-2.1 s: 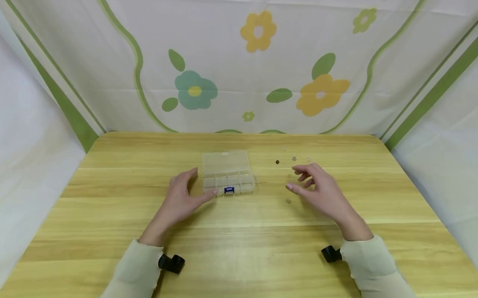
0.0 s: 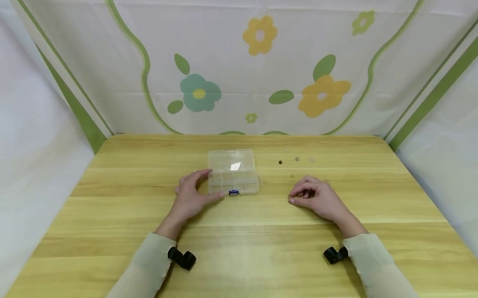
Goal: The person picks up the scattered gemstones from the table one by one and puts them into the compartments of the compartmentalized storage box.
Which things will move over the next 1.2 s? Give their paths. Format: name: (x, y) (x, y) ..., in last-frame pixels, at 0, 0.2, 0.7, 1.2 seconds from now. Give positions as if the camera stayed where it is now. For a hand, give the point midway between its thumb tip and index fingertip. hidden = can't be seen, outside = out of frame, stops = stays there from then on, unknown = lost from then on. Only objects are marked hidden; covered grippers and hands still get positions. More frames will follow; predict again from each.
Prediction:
small pale pink gemstone: (290, 199) (288, 198) (288, 194) (283, 187)
right hand: (291, 200) (291, 200) (289, 194) (285, 188)

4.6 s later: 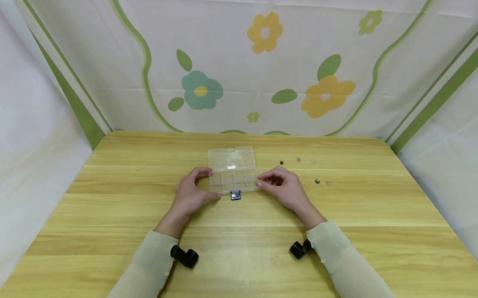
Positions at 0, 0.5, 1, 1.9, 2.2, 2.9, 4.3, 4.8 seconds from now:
small yellowish gemstone: hidden hidden hidden (293, 176) (293, 176) (293, 175) (291, 171) (281, 167)
right hand: (258, 182) (262, 177) (276, 168) (296, 169) (296, 175) (297, 177) (294, 172) (284, 169)

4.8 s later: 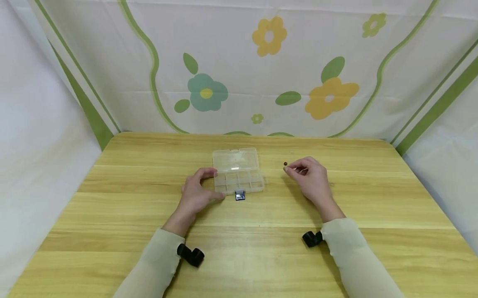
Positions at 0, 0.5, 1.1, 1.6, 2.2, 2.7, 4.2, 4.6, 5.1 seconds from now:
small yellowish gemstone: (285, 168) (274, 168) (265, 169) (260, 172) (258, 173) (257, 173) hidden hidden hidden
right hand: (288, 170) (276, 169) (267, 169) (261, 173) (258, 174) (258, 174) (268, 171) (275, 171) (288, 174)

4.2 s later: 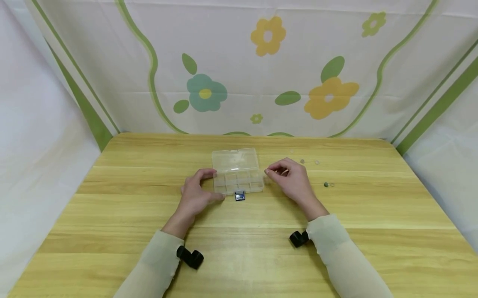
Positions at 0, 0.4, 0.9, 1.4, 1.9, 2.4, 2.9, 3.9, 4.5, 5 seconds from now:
small dark green gemstone: (326, 185) (326, 185) (326, 185) (326, 185) (326, 185) (326, 185) (325, 185) (325, 183) (325, 179) (314, 177)
right hand: (267, 172) (274, 171) (288, 175) (308, 175) (331, 177) (330, 183) (327, 186) (329, 183) (329, 179) (318, 177)

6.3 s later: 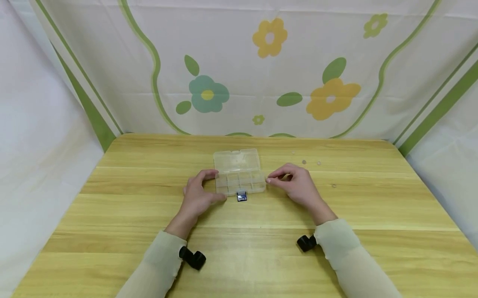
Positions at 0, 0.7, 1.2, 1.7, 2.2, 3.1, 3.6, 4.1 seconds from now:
small dark green gemstone: (267, 179) (252, 182) (249, 184) (249, 183) (249, 184) stops
right hand: (268, 180) (253, 183) (249, 184) (249, 185) (250, 185) (253, 184) (268, 181) (295, 176)

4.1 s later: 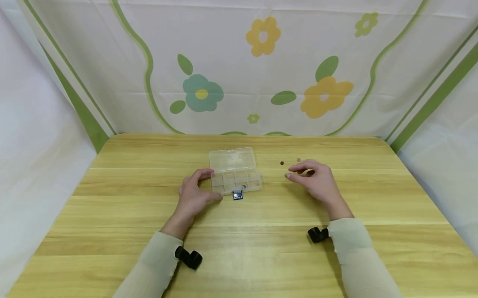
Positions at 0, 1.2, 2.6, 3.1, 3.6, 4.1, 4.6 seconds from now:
right hand: (289, 174) (339, 177) (333, 183) (330, 183) (329, 183) (331, 179) (327, 177)

